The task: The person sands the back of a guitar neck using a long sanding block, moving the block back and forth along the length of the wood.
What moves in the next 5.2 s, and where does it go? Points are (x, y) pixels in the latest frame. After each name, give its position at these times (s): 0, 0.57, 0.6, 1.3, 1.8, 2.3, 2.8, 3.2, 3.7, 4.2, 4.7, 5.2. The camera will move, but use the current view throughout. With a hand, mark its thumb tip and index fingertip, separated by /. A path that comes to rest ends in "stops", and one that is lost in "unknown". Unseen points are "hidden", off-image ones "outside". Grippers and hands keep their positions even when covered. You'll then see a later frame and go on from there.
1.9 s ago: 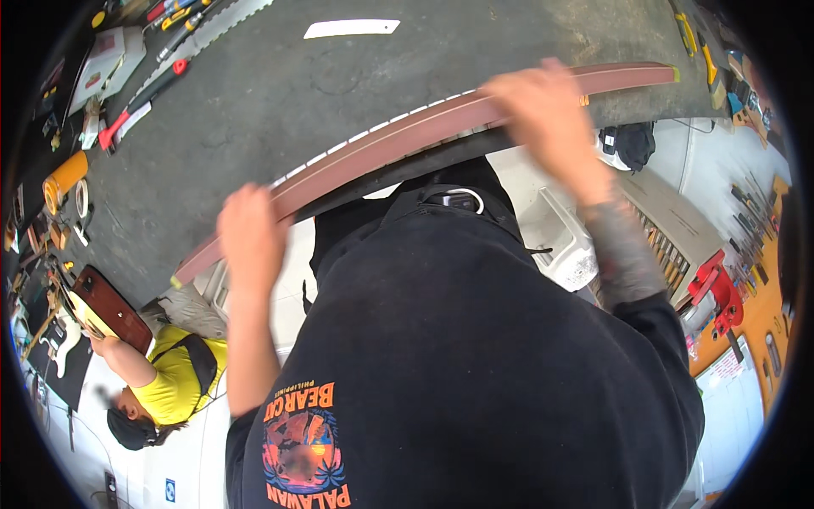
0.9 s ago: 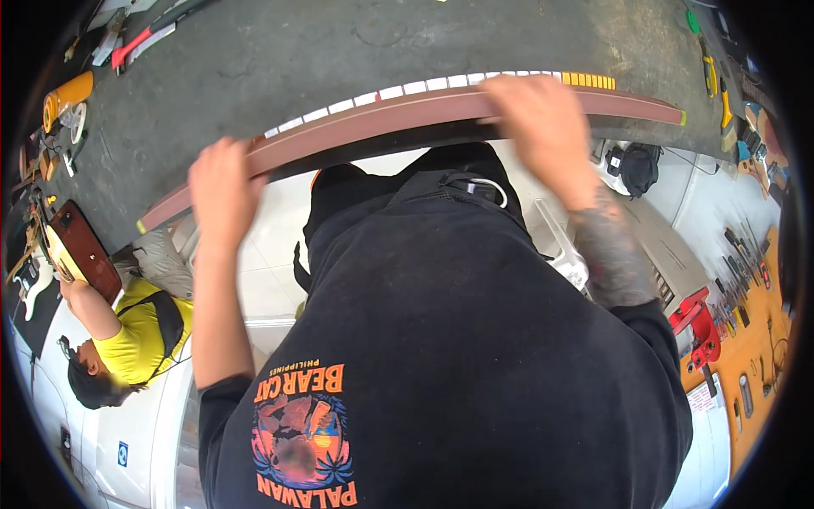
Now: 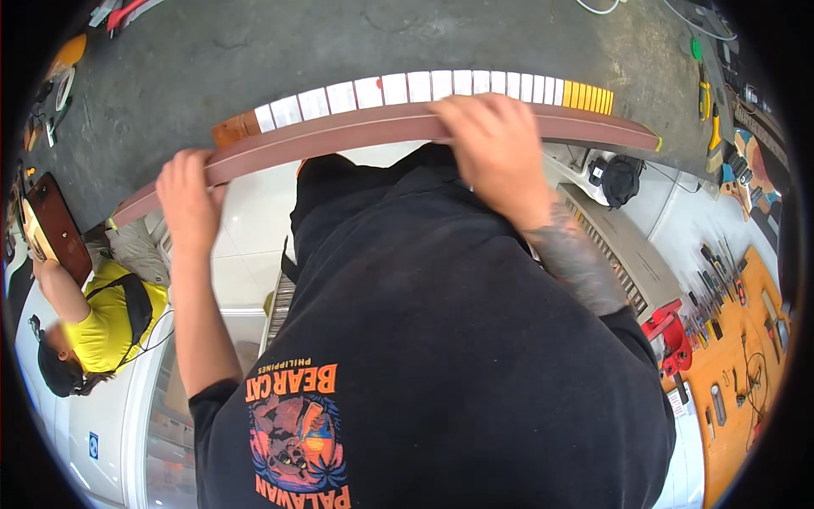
long reddish-brown sanding block: (318, 135) (323, 139) (349, 134) (479, 118) (469, 114) (463, 106) (482, 80) (436, 11) (392, 5) (406, 14) stops
left hand: (220, 179)/(210, 153) (229, 182)/(222, 152) (235, 183)/(229, 152) (354, 145)/(350, 127) (343, 145)/(336, 119) (335, 136)/(334, 101) (370, 100)/(369, 67) (309, 45)/(288, 21) (167, 104)/(133, 101) (164, 111)/(121, 123) (163, 113)/(120, 125) (158, 114)/(116, 123)
right hand: (462, 130)/(441, 105) (483, 131)/(459, 106) (493, 131)/(470, 106) (591, 131)/(580, 105) (582, 122)/(574, 94) (582, 110)/(568, 79) (605, 106)/(599, 80) (544, 43)/(542, 19) (636, 82)/(656, 70) (646, 105)/(665, 109) (652, 111)/(670, 113) (653, 109)/(669, 110)

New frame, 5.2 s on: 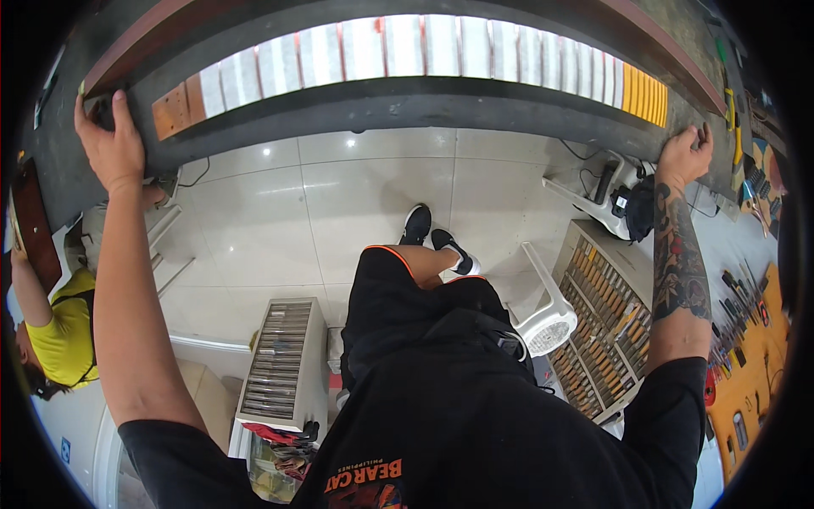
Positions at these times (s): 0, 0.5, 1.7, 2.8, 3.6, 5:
long reddish-brown sanding block: (426, 0) (426, 0) (426, 0) (426, 0) (426, 0) (460, 83)
right hand: (691, 124)/(705, 124) (693, 126)/(705, 125) (694, 128)/(704, 125) (692, 128)/(703, 126) (681, 128)/(695, 126) (652, 130)/(654, 93)

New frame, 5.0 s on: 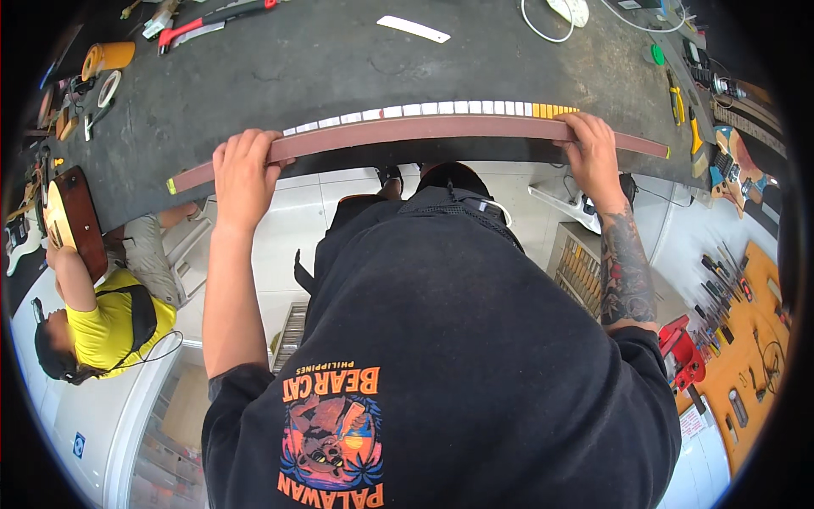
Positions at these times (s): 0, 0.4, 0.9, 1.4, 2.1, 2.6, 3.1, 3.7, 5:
long reddish-brown sanding block: (432, 127) (428, 129) (455, 131) (367, 151) (376, 153) (347, 156) (355, 156) (348, 156) (463, 143)
left hand: (277, 161)/(278, 137) (279, 164)/(277, 139) (321, 158)/(321, 130) (236, 193)/(236, 162) (253, 197)/(252, 162) (222, 199)/(223, 167) (225, 199)/(224, 169) (234, 198)/(232, 166) (328, 172)/(335, 149)
right hand: (566, 141)/(563, 115) (557, 142)/(555, 117) (563, 146)/(566, 122) (496, 156)/(483, 130) (512, 149)/(496, 129) (468, 153)/(449, 128) (476, 156)/(458, 135) (485, 154)/(465, 128) (582, 148)/(567, 126)

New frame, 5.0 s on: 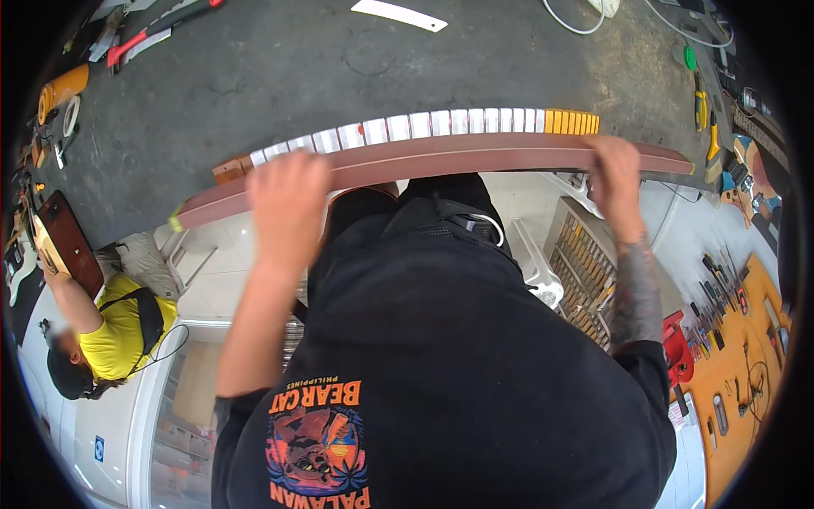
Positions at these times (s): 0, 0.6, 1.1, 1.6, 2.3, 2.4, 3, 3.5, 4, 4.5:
long reddish-brown sanding block: (464, 153) (489, 153) (474, 153) (458, 154) (434, 147) (339, 159) (320, 158) (326, 153) (356, 145) (380, 143)
left hand: (311, 189)/(317, 164) (357, 179)/(353, 159) (343, 177)/(340, 166) (319, 191)/(322, 166) (287, 189)/(288, 159) (216, 208)/(208, 178) (205, 209)/(192, 181) (205, 209)/(194, 181) (227, 193)/(213, 162) (243, 195)/(234, 159)
right hand: (598, 163)/(585, 139) (607, 164)/(602, 141) (607, 168)/(596, 143) (597, 167)/(583, 139) (578, 155)/(567, 129) (488, 155)/(473, 128) (466, 147)/(444, 120) (466, 144)/(447, 118) (500, 146)/(481, 119) (521, 148)/(503, 121)

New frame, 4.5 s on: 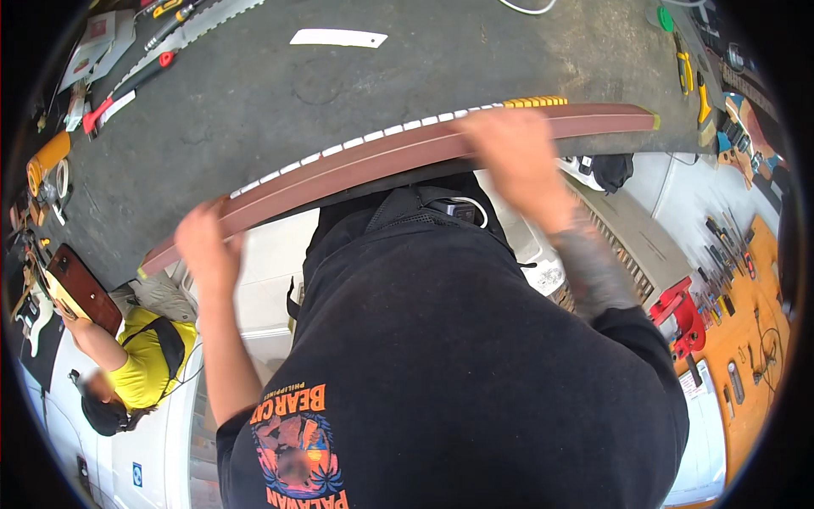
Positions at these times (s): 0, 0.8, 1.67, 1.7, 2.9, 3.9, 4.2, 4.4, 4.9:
long reddish-brown sanding block: (346, 167) (408, 167) (306, 206) (307, 212) (379, 191) (318, 196) (450, 155) (353, 183) (410, 170)
left hand: (236, 230)/(220, 201) (300, 215)/(285, 198) (229, 254)/(213, 234) (217, 262)/(202, 243) (275, 238)/(260, 216) (218, 252)/(202, 231) (333, 206)/(322, 186) (244, 240)/(229, 220) (283, 223)/(277, 206)
right hand: (485, 146)/(461, 124) (552, 154)/(532, 129) (466, 176)/(437, 155) (447, 184)/(415, 164) (526, 170)/(509, 146) (441, 176)/(426, 153) (574, 149)/(578, 125) (490, 163)/(479, 139) (547, 157)/(537, 133)

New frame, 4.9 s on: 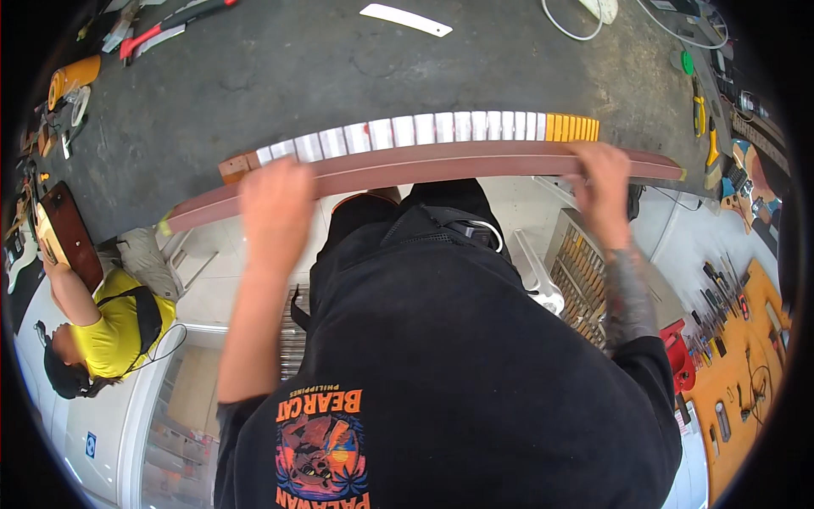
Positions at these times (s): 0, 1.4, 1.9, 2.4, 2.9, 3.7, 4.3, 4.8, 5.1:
long reddish-brown sanding block: (445, 160) (372, 172) (354, 176) (336, 174) (334, 177) (478, 155) (471, 153) (488, 145) (353, 159)
left hand: (301, 196)/(300, 175) (249, 212)/(242, 192) (232, 215)/(227, 189) (215, 220)/(209, 192) (212, 219)/(206, 189) (322, 194)/(323, 166) (329, 189)/(330, 155) (354, 180)/(352, 150) (224, 206)/(217, 171)
right hand: (573, 172)/(569, 146) (518, 169)/(508, 143) (494, 178)/(484, 151) (474, 175)/(456, 147) (466, 175)/(450, 146) (593, 167)/(583, 137) (592, 166)/(582, 138) (602, 158)/(598, 131) (492, 154)/(478, 125)

